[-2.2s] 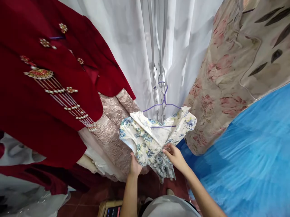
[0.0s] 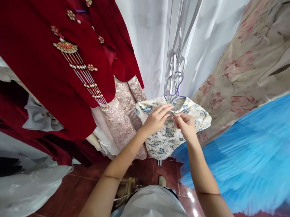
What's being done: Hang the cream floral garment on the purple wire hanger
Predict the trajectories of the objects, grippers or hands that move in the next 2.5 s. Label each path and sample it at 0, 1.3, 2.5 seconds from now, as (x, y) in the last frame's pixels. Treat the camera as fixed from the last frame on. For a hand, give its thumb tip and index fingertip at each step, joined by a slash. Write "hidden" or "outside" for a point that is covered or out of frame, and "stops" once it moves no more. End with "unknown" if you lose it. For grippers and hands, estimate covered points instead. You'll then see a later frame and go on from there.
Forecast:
cream floral garment: (167, 134) (165, 140) (174, 139)
left hand: (167, 116)/(172, 112) (148, 127)/(150, 131) (139, 130)/(142, 129)
right hand: (175, 115)/(173, 121) (156, 146)/(159, 133) (191, 114)/(196, 121)

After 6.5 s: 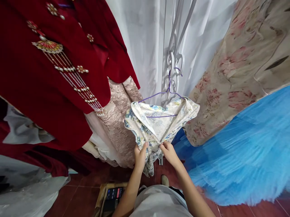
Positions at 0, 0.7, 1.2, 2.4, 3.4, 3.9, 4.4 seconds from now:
cream floral garment: (155, 134) (172, 125) (165, 129) (169, 126) (170, 153) (182, 139) (173, 127)
left hand: (146, 142)/(143, 138) (168, 147)/(168, 151) (163, 150)/(161, 156) (158, 96)/(159, 97) (170, 143)/(174, 138) (166, 139)/(167, 142) (134, 131)/(136, 128)
right hand: (160, 145)/(163, 150) (168, 133)/(168, 139) (170, 100)/(171, 109) (165, 111)/(165, 117) (168, 148)/(171, 152) (194, 109)/(198, 111) (185, 102)/(184, 106)

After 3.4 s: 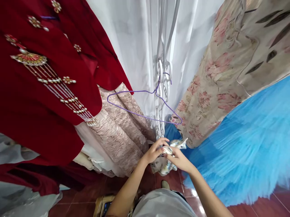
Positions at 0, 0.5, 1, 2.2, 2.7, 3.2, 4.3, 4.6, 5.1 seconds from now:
cream floral garment: (165, 160) (176, 144) (167, 131) (155, 176) hidden hidden (157, 136) (163, 135) (166, 134)
purple wire hanger: (150, 104) (150, 104) (150, 104) hidden hidden (166, 104) stops
left hand: (165, 149)/(169, 143) (162, 144)/(163, 147) (129, 139)/(130, 136) unknown
right hand: (164, 154)/(167, 158) (186, 113)/(190, 115) (177, 107)/(177, 111) (167, 188)/(142, 159) (195, 171)/(176, 153) (172, 145)/(168, 142) (162, 150)/(165, 157) (165, 150)/(168, 158) (167, 151)/(170, 159)

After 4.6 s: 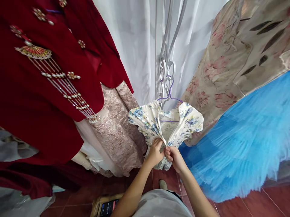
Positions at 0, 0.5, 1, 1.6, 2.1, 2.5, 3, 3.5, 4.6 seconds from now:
cream floral garment: (164, 133) (166, 132) (162, 128) (159, 126) (168, 128) (160, 123) (162, 147) (173, 160) (177, 133)
left hand: (164, 147)/(167, 145) (166, 147)/(165, 145) (166, 146)/(166, 147) (164, 144)/(164, 145) (168, 107)/(169, 109) (123, 100)/(125, 102) (146, 133)/(148, 134) (170, 161)/(169, 156) (161, 126)/(159, 130)
right hand: (166, 147)/(169, 155) (168, 148)/(171, 155) (166, 132)/(164, 137) (168, 109)/(166, 113) (168, 113)/(167, 119) (157, 137)/(157, 144) (158, 148)/(156, 144) (186, 144)/(182, 145) (195, 105)/(194, 102)

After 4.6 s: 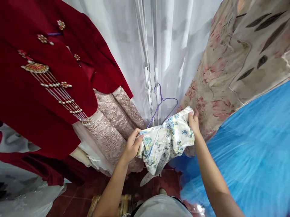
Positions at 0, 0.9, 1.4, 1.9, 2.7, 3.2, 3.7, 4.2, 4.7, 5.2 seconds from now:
cream floral garment: (165, 142) (154, 136) (157, 138) (162, 141) (164, 156) (158, 145) (153, 138) (149, 134) (147, 136) (150, 134)
purple wire hanger: (162, 108) (158, 107) (158, 107) (159, 108) (150, 122) (152, 114) (154, 108) stops
right hand: (190, 112)/(192, 108) (182, 113)/(181, 115) unknown

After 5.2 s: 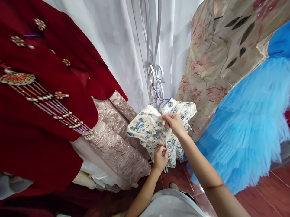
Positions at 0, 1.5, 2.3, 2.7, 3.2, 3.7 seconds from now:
cream floral garment: (161, 130) (171, 134) (194, 136) (177, 133) (159, 127) (164, 129)
purple wire hanger: (159, 101) (159, 101) (159, 101) (159, 101) (159, 101) (153, 105)
left hand: (168, 150)/(167, 153) (143, 138)/(147, 140) (175, 147)/(174, 152) (159, 146)/(156, 151) (115, 112)/(118, 112) (131, 123)/(128, 116)
right hand: (162, 115)/(162, 121) (158, 151)/(157, 142) (199, 105)/(203, 107) (173, 102)/(175, 103) (172, 105)/(172, 107) (173, 106)/(172, 107)

